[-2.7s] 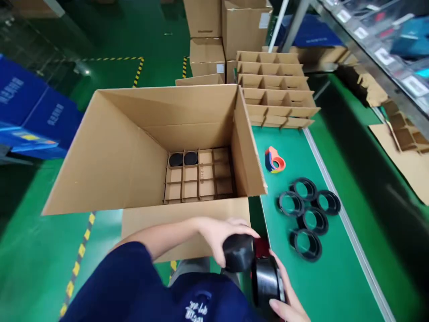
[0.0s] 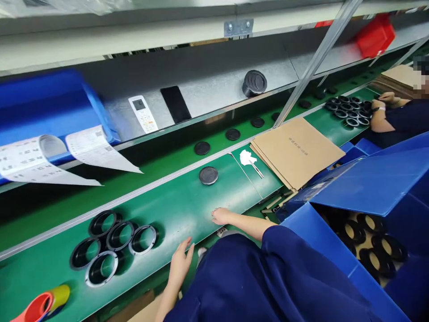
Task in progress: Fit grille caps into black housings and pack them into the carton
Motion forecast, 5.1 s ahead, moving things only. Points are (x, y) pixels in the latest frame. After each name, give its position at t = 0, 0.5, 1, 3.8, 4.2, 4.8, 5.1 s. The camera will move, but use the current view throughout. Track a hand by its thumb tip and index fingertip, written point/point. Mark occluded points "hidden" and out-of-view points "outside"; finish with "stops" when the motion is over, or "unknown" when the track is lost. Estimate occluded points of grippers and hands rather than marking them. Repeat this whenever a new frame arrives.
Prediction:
bunch of black ring housings: hidden hidden hidden (256, 176) (161, 200) (156, 206) (154, 207)
bunch of black ring housings: hidden hidden hidden hidden (232, 212) (209, 205) (209, 203)
right hand: (211, 221)/(212, 218) (226, 224)/(223, 221) (209, 225)/(211, 219) unknown

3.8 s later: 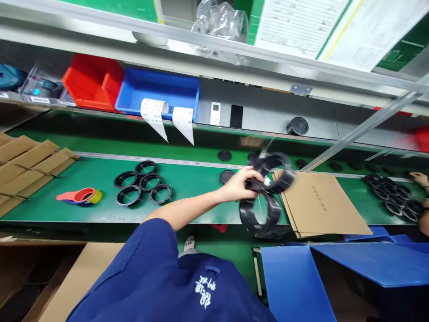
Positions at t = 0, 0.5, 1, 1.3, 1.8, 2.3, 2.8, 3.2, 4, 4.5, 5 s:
bunch of black ring housings: (271, 173) (186, 173) (179, 175) stops
bunch of black ring housings: hidden (234, 209) (215, 197) (216, 196) (219, 190) stops
round black grille cap: (225, 156) (225, 156) (225, 156) (225, 156) (225, 156) (224, 142) (197, 156) (191, 158) (183, 167) (191, 176) (204, 183)
left hand: (256, 194)/(262, 182) (189, 178)/(189, 172) (184, 181)/(184, 174) (179, 185)/(178, 177) (198, 188)/(199, 185) (185, 206)/(182, 208) (185, 174)/(196, 171) (189, 176)/(201, 174) (178, 179)/(194, 178) (180, 185)/(191, 184) (196, 188)/(203, 192)

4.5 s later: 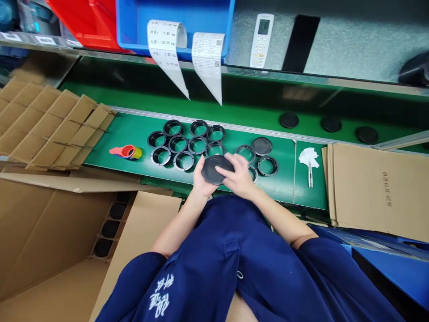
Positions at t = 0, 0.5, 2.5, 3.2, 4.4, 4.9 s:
black housing with grille cap: (261, 147) (261, 147) hidden (91, 249) (112, 241) hidden
round black grille cap: (217, 170) (227, 176) (185, 175) (100, 264) (120, 254) hidden
left hand: (204, 157)/(218, 157) (223, 160)/(231, 165) (200, 184)/(179, 168) (114, 260)/(92, 263) (126, 252)/(118, 254) unknown
right hand: (222, 179)/(217, 167) (225, 193)/(224, 161) unknown

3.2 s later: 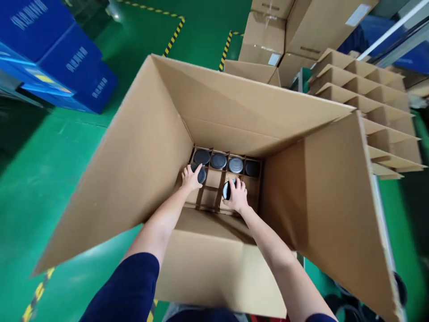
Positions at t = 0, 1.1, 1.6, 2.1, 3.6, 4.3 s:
black housing with grille cap: (229, 190) (216, 174) hidden hidden hidden hidden
right hand: (225, 202)/(229, 178) (213, 187)/(211, 183) (267, 239)/(264, 232) outside unknown

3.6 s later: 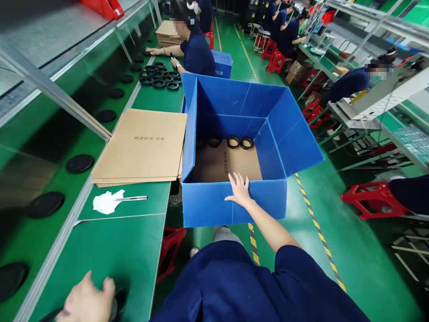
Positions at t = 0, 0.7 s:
right hand: (226, 199)/(229, 175) (238, 138)/(241, 136)

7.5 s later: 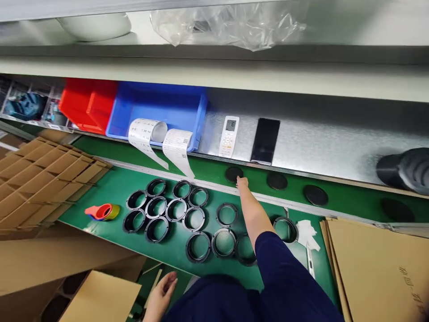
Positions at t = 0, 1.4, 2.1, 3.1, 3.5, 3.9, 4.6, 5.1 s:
round black grille cap: hidden (172, 288) (176, 283) (224, 209) (223, 206) stops
round black grille cap: (276, 180) (276, 180) (276, 180) (276, 180) (276, 180) (276, 180) (237, 190) (206, 237)
left hand: (179, 279)/(178, 276) (177, 246)/(195, 246) (175, 244)/(193, 245) (176, 252)/(180, 249) (183, 247)/(188, 241) (189, 242)/(193, 235) (198, 228)/(203, 226) (187, 229)/(203, 229)

